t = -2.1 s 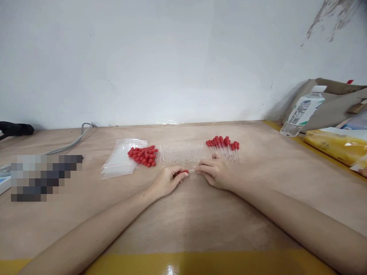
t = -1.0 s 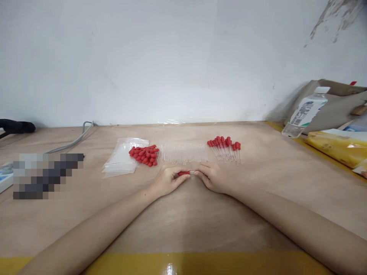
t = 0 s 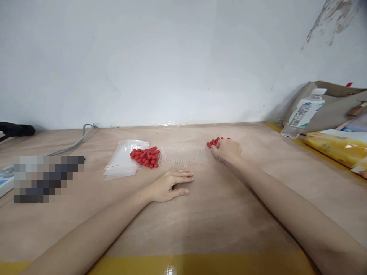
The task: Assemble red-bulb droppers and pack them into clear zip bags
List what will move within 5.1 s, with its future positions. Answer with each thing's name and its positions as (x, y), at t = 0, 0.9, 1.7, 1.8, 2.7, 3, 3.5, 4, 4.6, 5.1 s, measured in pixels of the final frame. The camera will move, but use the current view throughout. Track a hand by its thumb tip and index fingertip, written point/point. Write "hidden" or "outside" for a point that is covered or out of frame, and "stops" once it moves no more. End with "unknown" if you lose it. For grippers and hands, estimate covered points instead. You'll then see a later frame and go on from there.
red rubber bulb: hidden (157, 157) (163, 150) (179, 159) (185, 167) (187, 172) (186, 171) (186, 173) (185, 174) (193, 167)
clear dropper tube: hidden (210, 156) (206, 160) (206, 160) (199, 168) (199, 171) (198, 171) (199, 172) (197, 174) (205, 168)
left hand: (189, 194)/(197, 180) (166, 157)/(164, 158) (168, 152)/(168, 152) (177, 161)/(178, 160) (188, 169)/(190, 168) (190, 174)/(193, 175) (190, 174)/(192, 174) (191, 175)/(192, 175) (191, 177)/(192, 178) (188, 174)/(189, 163)
right hand: (213, 145)/(217, 150) (211, 155)/(211, 156) (210, 163)/(208, 159) (211, 163)/(207, 160) (204, 171)/(200, 170) (203, 172)/(199, 173) (203, 172)/(200, 173) (205, 172)/(202, 174) (200, 173)/(199, 177) (211, 167)/(210, 172)

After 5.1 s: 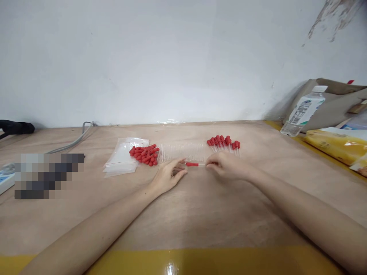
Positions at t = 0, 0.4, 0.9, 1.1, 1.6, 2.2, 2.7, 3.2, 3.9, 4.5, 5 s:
red rubber bulb: (192, 164) (215, 137) hidden hidden hidden hidden hidden hidden hidden hidden hidden
clear dropper tube: (204, 165) (222, 145) hidden hidden hidden hidden hidden hidden hidden hidden hidden
red rubber bulb: hidden hidden hidden hidden hidden (145, 156) (180, 162) (184, 166) (187, 173) stops
clear dropper tube: hidden hidden hidden hidden (208, 153) (205, 158) (204, 162) (197, 167) (198, 171) stops
left hand: (187, 171)/(188, 160) (191, 178)/(196, 174) (191, 178)/(196, 173) (191, 178)/(196, 174) (172, 160)/(173, 160) (152, 159)/(149, 160) (181, 164)/(180, 162) (189, 170)/(189, 170) (190, 173)/(192, 175) stops
right hand: (210, 164)/(209, 169) (220, 143)/(223, 150) (210, 147)/(213, 152) (206, 151)/(208, 153) (208, 151)/(209, 152) (210, 162)/(207, 158) (209, 164)/(206, 164) (202, 170)/(200, 170) (203, 169)/(199, 172) (203, 171)/(201, 173) (200, 172)/(200, 175)

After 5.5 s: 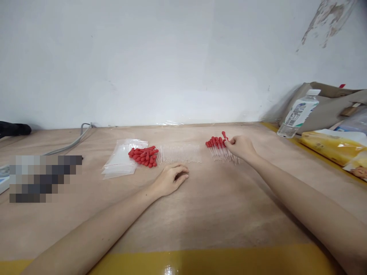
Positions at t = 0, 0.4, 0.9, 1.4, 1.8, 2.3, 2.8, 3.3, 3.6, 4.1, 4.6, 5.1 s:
red rubber bulb: hidden hidden hidden hidden hidden (149, 148) (175, 155) (183, 166) (183, 167) (184, 171) stops
clear dropper tube: hidden hidden hidden (199, 153) (206, 156) (204, 162) (203, 161) (197, 165) (195, 170) (196, 171) stops
left hand: (187, 175)/(190, 175) (188, 175)/(191, 176) (187, 176)/(192, 175) (187, 174)/(189, 172) (156, 150)/(155, 149) (154, 147)/(155, 149) (177, 156)/(176, 155) (187, 168)/(185, 164) (186, 168)/(188, 168) (189, 173)/(190, 174) stops
right hand: (227, 143)/(231, 148) (224, 146)/(231, 152) (200, 150)/(203, 153) (198, 148)/(200, 151) (207, 158)/(209, 160) (206, 163)/(208, 165) (207, 164)/(203, 163) (200, 170)/(197, 168) (198, 174)/(198, 175) (201, 171)/(199, 174) (200, 172)/(199, 174) (196, 172)/(197, 177)

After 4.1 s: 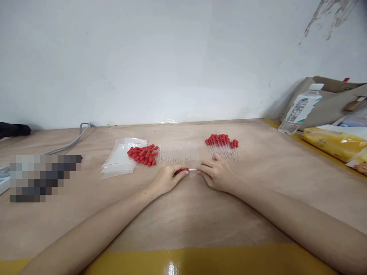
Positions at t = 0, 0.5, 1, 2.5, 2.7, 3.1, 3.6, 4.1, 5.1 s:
red rubber bulb: hidden hidden hidden hidden hidden (153, 143) (156, 138) (178, 164) (182, 169)
clear dropper tube: hidden hidden hidden hidden hidden (199, 156) (199, 157) (195, 163) (193, 169)
left hand: (188, 171)/(190, 172) (188, 173)/(189, 174) (188, 174)/(190, 173) (186, 173)/(189, 174) (180, 164)/(179, 165) (156, 145)/(157, 144) (160, 140)/(160, 139) (183, 167)/(176, 166) (185, 172)/(187, 174)

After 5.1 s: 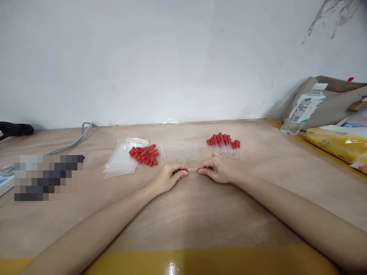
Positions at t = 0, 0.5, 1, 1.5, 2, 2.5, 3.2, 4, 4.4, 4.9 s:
red rubber bulb: (183, 170) (183, 171) (182, 173) (192, 158) (236, 142) hidden hidden hidden hidden hidden
clear dropper tube: (195, 170) (195, 169) (194, 172) (204, 163) hidden hidden hidden hidden hidden hidden
red rubber bulb: hidden hidden hidden hidden hidden hidden hidden (150, 139) (174, 156) (181, 165)
clear dropper tube: hidden hidden hidden hidden hidden hidden (197, 151) (200, 163) (200, 162) (195, 166)
left hand: (187, 172)/(189, 174) (188, 173)/(189, 171) (188, 175)/(190, 175) (184, 173)/(184, 156) (184, 173)/(186, 161) (184, 173)/(187, 170) (175, 158)/(172, 161) (154, 141)/(154, 140) (176, 158)/(174, 156) (185, 169)/(182, 164)
right hand: (199, 170)/(199, 175) (201, 168)/(199, 170) (195, 171)/(199, 178) (207, 163)/(208, 168) (234, 146)/(239, 151) (222, 147)/(224, 151) (198, 151)/(200, 153) (205, 167)/(201, 163) (206, 166)/(203, 165) (200, 169)/(198, 169)

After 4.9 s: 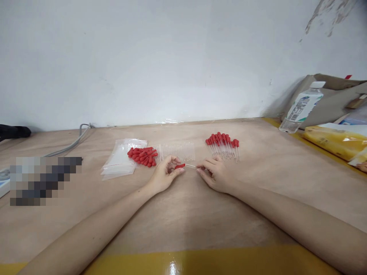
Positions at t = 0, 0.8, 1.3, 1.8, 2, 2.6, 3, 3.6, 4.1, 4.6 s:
red rubber bulb: (180, 166) (181, 171) (182, 171) (181, 174) (180, 175) (188, 166) (235, 140) hidden hidden hidden
clear dropper tube: (193, 167) (193, 171) (194, 171) (193, 172) (193, 173) (200, 167) (243, 146) hidden hidden hidden
left hand: (184, 169)/(180, 165) (187, 174)/(187, 174) (186, 174)/(187, 173) (186, 176)/(187, 175) (187, 177)/(187, 175) (184, 176)/(184, 165) (182, 175)/(186, 173) stops
right hand: (199, 169)/(197, 169) (200, 171)/(197, 173) (199, 170)/(200, 178) (197, 171)/(197, 175) (195, 173)/(196, 177) (203, 165)/(202, 169) (235, 144)/(240, 150) (219, 149)/(222, 151) (195, 150)/(199, 151) (199, 151)/(201, 154)

